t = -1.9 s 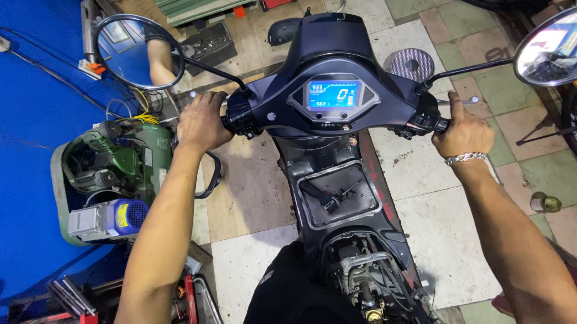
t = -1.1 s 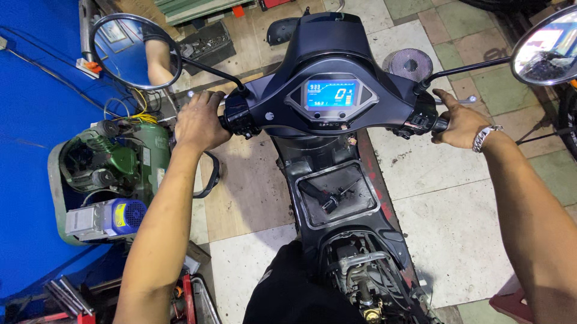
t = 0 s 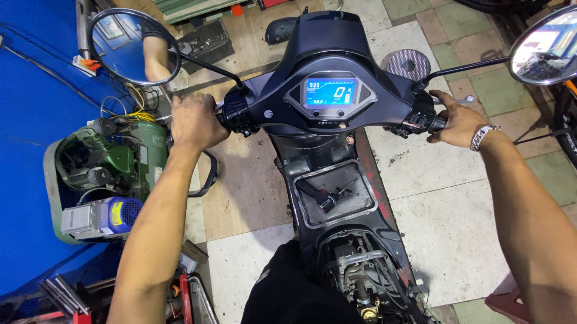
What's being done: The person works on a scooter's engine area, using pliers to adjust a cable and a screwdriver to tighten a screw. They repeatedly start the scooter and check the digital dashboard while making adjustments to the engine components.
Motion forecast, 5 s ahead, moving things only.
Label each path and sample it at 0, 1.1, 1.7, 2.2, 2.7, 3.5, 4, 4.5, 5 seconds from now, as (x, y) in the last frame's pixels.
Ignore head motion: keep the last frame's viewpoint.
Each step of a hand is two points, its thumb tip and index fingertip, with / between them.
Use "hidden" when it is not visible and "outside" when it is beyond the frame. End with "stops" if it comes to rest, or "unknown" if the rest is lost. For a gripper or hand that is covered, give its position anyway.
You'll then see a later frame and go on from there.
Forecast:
left hand: (222, 122)/(212, 110) (220, 126)/(216, 89) (224, 125)/(217, 89) (223, 129)/(216, 93) (310, 190)/(292, 168) outside outside outside outside
right hand: (429, 143)/(433, 91) (430, 141)/(435, 87) (432, 137)/(436, 87) (429, 139)/(433, 92) (322, 176)/(317, 160) outside outside (320, 322)/(312, 314) outside

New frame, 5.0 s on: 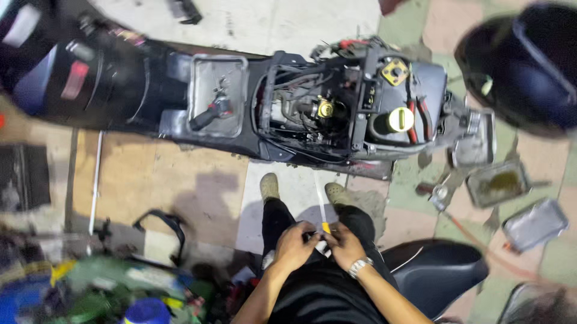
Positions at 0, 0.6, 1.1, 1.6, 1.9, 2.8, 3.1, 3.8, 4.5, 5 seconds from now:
yellow and blue screwdriver: (325, 225) (326, 194) (326, 181) stops
left hand: (318, 237)/(313, 230) (328, 192)/(327, 189) (325, 178)/(327, 182) (326, 182)/(328, 185) stops
right hand: (327, 236)/(329, 229) (323, 200)/(327, 193) (325, 186)/(327, 181) (325, 187)/(328, 182) (322, 188)/(327, 184) (321, 188)/(326, 185) (321, 187)/(327, 184) (322, 188)/(323, 183) stops

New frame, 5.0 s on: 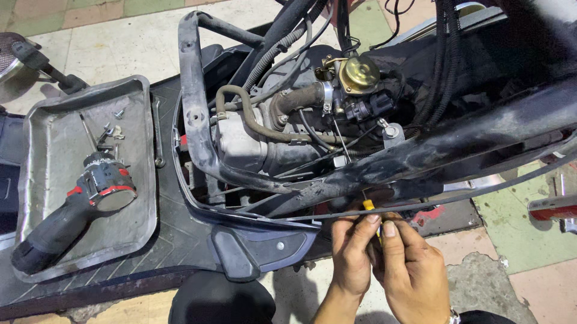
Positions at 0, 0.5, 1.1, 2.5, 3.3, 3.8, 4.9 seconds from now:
yellow and blue screwdriver: (368, 205) (367, 205) (367, 206) (366, 207) (366, 208) (364, 208) outside
left hand: (372, 216)/(386, 214) (370, 217)/(383, 213) (371, 218)/(385, 214) (368, 217)/(381, 204) (363, 218)/(382, 213) (358, 218)/(377, 214) outside
right hand: (387, 229)/(375, 227) (386, 229)/(376, 222) (387, 230)/(375, 225) (385, 230)/(371, 223) (375, 236)/(373, 221) (370, 238)/(376, 217) unknown

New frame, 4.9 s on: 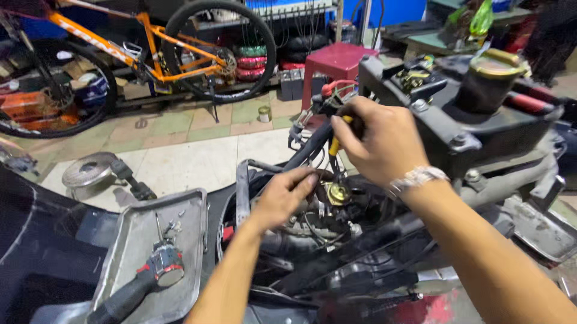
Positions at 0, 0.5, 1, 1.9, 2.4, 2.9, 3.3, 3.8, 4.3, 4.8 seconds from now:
yellow and blue screwdriver: (334, 147) (333, 140) (334, 152) (340, 157) (342, 158) (339, 156) (391, 205) (469, 318) (409, 301) (378, 265)
left hand: (318, 184)/(324, 179) (329, 165)/(328, 164) (333, 166)/(331, 164) (335, 168)/(333, 167) (336, 168)/(337, 165) (334, 170)/(335, 167) (308, 198)/(301, 195) (405, 275)/(406, 276) (393, 267)/(398, 271) (369, 259)/(377, 259)
right hand: (334, 123)/(344, 120) (334, 122)/(336, 115) (330, 123)/(337, 119) (341, 125)/(349, 125) (338, 121)/(350, 125) (339, 117)/(351, 118) (437, 216)/(444, 197) outside (410, 323)/(411, 305) (379, 287)/(384, 272)

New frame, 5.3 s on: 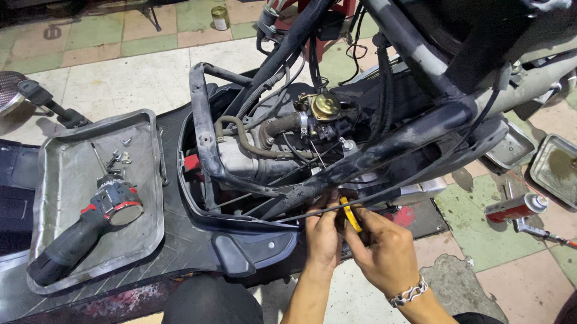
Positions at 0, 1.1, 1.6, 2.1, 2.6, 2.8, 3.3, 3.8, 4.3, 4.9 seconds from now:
yellow and blue screwdriver: (344, 202) (347, 206) (348, 207) (348, 211) (344, 213) (344, 213) (340, 215) (337, 210) (286, 290) hidden
left hand: (335, 199)/(342, 193) (338, 204)/(341, 192) (339, 206)/(341, 194) (335, 204)/(339, 195) (333, 206)/(336, 198) (333, 206)/(337, 198) (329, 208)/(331, 200) (326, 205)/(332, 199) (296, 283)/(292, 300) unknown
right hand: (348, 226)/(356, 209) (349, 227)/(354, 214) (350, 228)/(354, 216) (349, 231)/(355, 216) (350, 234)/(354, 220) (347, 235)/(354, 219) (343, 237)/(353, 218) (341, 233)/(348, 214) (301, 293)/(307, 266) unknown

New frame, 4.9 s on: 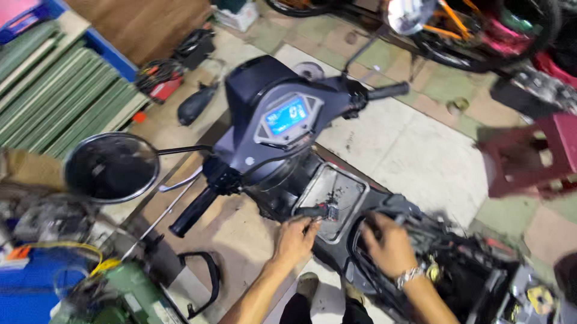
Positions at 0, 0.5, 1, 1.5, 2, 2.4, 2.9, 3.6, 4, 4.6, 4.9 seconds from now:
yellow and blue screwdriver: (311, 225) (309, 185) (312, 171) (308, 172) (309, 175) (311, 173) (330, 183) (320, 191) (317, 193) (322, 198) (354, 229)
scooter handlebar with digital dashboard: (287, 121) (295, 148) (290, 145) (288, 147) (287, 150) (290, 147) (297, 132) (309, 118) (309, 117) (307, 110) (300, 108)
left hand: (319, 221)/(316, 222) (311, 180)/(304, 181) (312, 169)/(305, 170) (315, 168)/(308, 170) (314, 169)/(306, 173) (317, 172)/(310, 169) (330, 197)/(325, 189) (231, 176)/(218, 165) (233, 175)/(217, 160) (240, 169)/(221, 135) (325, 226)/(319, 225)
right hand: (364, 227)/(370, 215) (384, 131)/(378, 119) (377, 130)/(377, 115) (382, 128)/(377, 122) (382, 129)/(377, 125) (379, 127)/(372, 111) (325, 179)/(316, 187) (314, 188)/(310, 206) (311, 191)/(306, 207) (317, 198)/(310, 214) (342, 200)/(331, 214)

